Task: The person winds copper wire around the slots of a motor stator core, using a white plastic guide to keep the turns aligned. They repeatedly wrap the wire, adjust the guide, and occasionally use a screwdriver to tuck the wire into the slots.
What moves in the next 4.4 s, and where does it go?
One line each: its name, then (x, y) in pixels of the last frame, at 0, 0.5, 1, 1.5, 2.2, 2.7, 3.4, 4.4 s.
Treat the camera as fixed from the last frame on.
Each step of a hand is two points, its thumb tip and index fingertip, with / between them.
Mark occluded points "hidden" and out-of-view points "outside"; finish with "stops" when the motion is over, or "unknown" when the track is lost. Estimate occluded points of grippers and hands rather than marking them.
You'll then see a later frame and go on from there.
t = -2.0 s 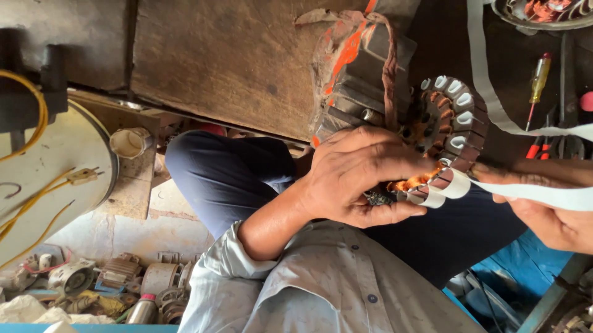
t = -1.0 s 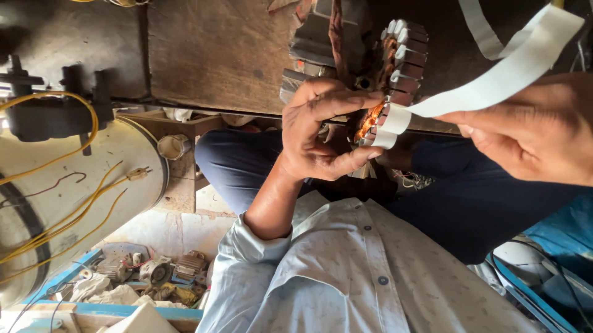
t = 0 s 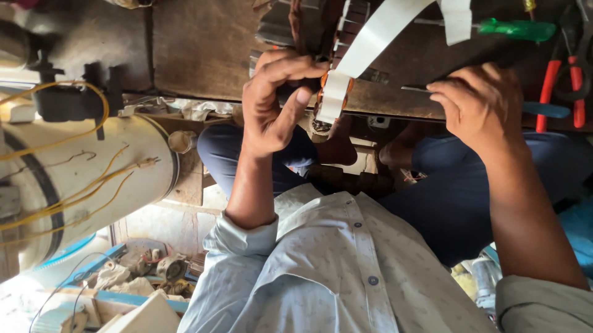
motor stator core with copper coils: (341, 60) (343, 59) (345, 59) (341, 53) (338, 54) (333, 55) (336, 65) (360, 64)
white plastic guide strip: (380, 32) (383, 38) (391, 38) (367, 59) (383, 37) (383, 21) stops
green-handled screwdriver: (491, 27) (491, 27) (491, 27) (491, 27) (491, 27) hidden hidden (298, 62)
blue-handled screwdriver with orange shaft: (514, 105) (473, 113) (422, 119) (451, 113) (474, 108) (461, 92) stops
left hand: (310, 90)/(306, 62) (325, 88)/(321, 69) (337, 89)/(333, 68) (340, 81)/(339, 64) (372, 130)/(335, 67) (278, 173)/(309, 103) (289, 156)/(283, 118) (267, 64)/(296, 51)
right hand: (433, 96)/(436, 90) (389, 93)/(390, 93) (397, 97)/(393, 93) (406, 104)/(406, 90) (427, 78)/(426, 70) (505, 33)/(496, 26) (407, 112)/(423, 90) (393, 101)/(409, 85)

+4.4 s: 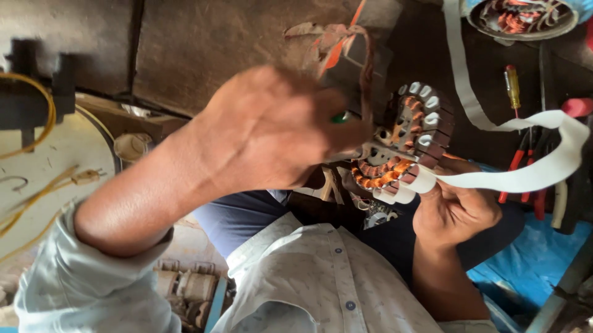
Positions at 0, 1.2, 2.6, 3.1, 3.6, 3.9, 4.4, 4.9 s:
motor stator core with copper coils: (408, 141) (398, 150) (391, 149) (409, 143) (393, 120) (395, 125) (394, 127) (386, 123)
white plastic guide strip: (537, 176) (521, 148) hidden (471, 77) (468, 90) (477, 96) (491, 126) (491, 126)
green-handled screwdriver: (345, 122) hidden (250, 52) (250, 52) (250, 52) (250, 52) (196, 90) (259, 132)
left hand: (328, 127)/(365, 124) (248, 58)/(247, 42) (412, 153)/(413, 90) (403, 172)/(412, 109) (344, 190)/(356, 119) (253, 115)/(243, 83) (201, 92)/(201, 74) (240, 135)/(247, 133)
right hand: (420, 173)/(433, 160) (430, 126)/(446, 135) unknown

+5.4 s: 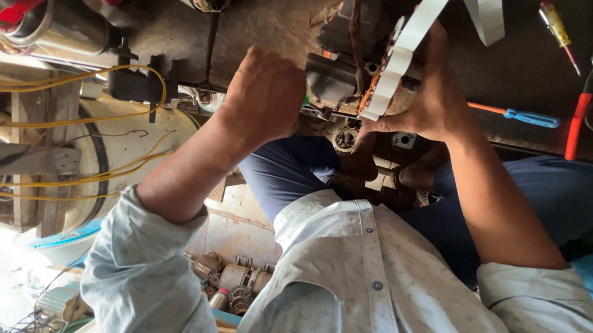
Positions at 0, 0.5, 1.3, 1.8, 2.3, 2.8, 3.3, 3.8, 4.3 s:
white plastic guide strip: (422, 19) (422, 19) (422, 19) (422, 19) (422, 19) (422, 19) (438, 24) (421, 28) (427, 14)
green-handled screwdriver: (305, 100) (289, 98) (268, 96) (269, 84) (314, 91) (199, 66) (278, 38) stops
left hand: (295, 96)/(289, 91) (307, 104)/(303, 73) (282, 110)/(294, 71) (280, 97)/(276, 77) (317, 102)/(318, 81) (226, 67)/(209, 43) (268, 26)/(252, 19) (329, 64)/(322, 60) (396, 85)/(390, 89)
right hand: (368, 135)/(424, 20) (365, 124)/(419, 19) (362, 128)/(414, 23) (364, 130)/(416, 26) (364, 132)/(415, 28) (402, 122)/(459, 49) (411, 59)/(457, 31) (407, 62)/(441, 31) (401, 66)/(433, 43)

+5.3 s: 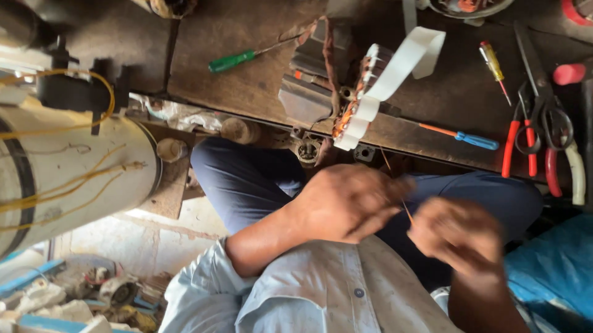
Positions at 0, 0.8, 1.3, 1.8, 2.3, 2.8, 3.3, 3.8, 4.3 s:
motor stator core with copper coils: (359, 100) (372, 94) (364, 98) (352, 99) stops
thin copper winding wire: (400, 196) hidden hidden hidden (395, 154) hidden hidden hidden hidden
left hand: (394, 213)/(409, 183) (353, 108)/(348, 93) (350, 114)/(342, 97) (414, 198)/(440, 176) (434, 236)/(443, 214) (325, 105)/(322, 96) (333, 117)/(317, 111) (334, 113)/(328, 99) (322, 111)/(319, 103)
right hand: (438, 236)/(435, 234) (422, 125)/(415, 117) (483, 127)/(480, 126) (481, 188)/(479, 186) (467, 199)/(455, 194) (390, 137)/(388, 132) (399, 147)/(394, 137) (402, 159)/(390, 144) (404, 152)/(392, 138)

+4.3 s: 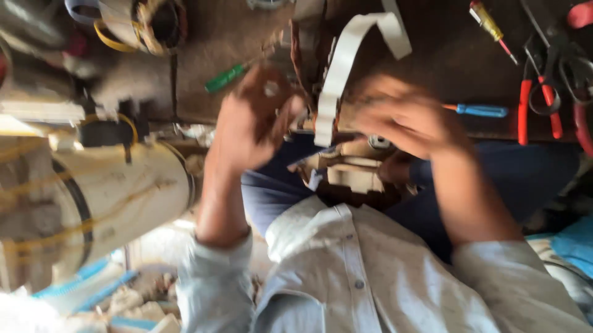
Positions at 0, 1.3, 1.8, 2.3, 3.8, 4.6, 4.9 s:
left hand: (295, 111)/(294, 104) (359, 164)/(360, 150) (329, 156)/(330, 144) (321, 141)/(317, 131) (307, 109)/(300, 107) (344, 162)/(351, 151) (352, 186)/(357, 150)
right hand: (384, 138)/(373, 125) (396, 157)/(388, 151) (374, 148)/(368, 142) (379, 136)/(366, 127) (407, 146)/(398, 143) (388, 149)/(382, 148) (424, 146)/(405, 153)

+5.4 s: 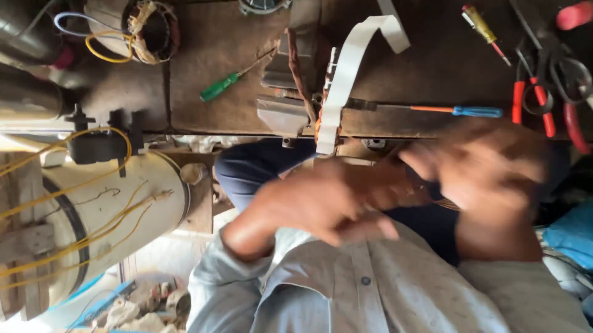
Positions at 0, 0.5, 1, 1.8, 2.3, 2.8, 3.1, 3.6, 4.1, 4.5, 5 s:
thin copper winding wire: (443, 203) (428, 198) (437, 193) (394, 141) (395, 142) (407, 154) hidden hidden hidden hidden hidden
left hand: (380, 217)/(372, 192) (341, 213)/(363, 190) (368, 223)/(385, 189) (316, 136)/(315, 114) (316, 143)/(321, 117) (319, 147)/(321, 121) (333, 180)/(337, 167) (319, 143)/(317, 130) (313, 143)/(316, 129) (354, 177)/(356, 165) (332, 185)/(337, 173)
right hand: (453, 178)/(425, 172) (445, 175)/(427, 172) (435, 175)/(419, 172) (420, 157)/(407, 148) (432, 161)/(413, 153) (441, 163)/(412, 149) (382, 143)/(366, 137) (372, 144)/(365, 141) (371, 150)/(366, 145) (407, 171)/(391, 169) (396, 162)/(389, 165)

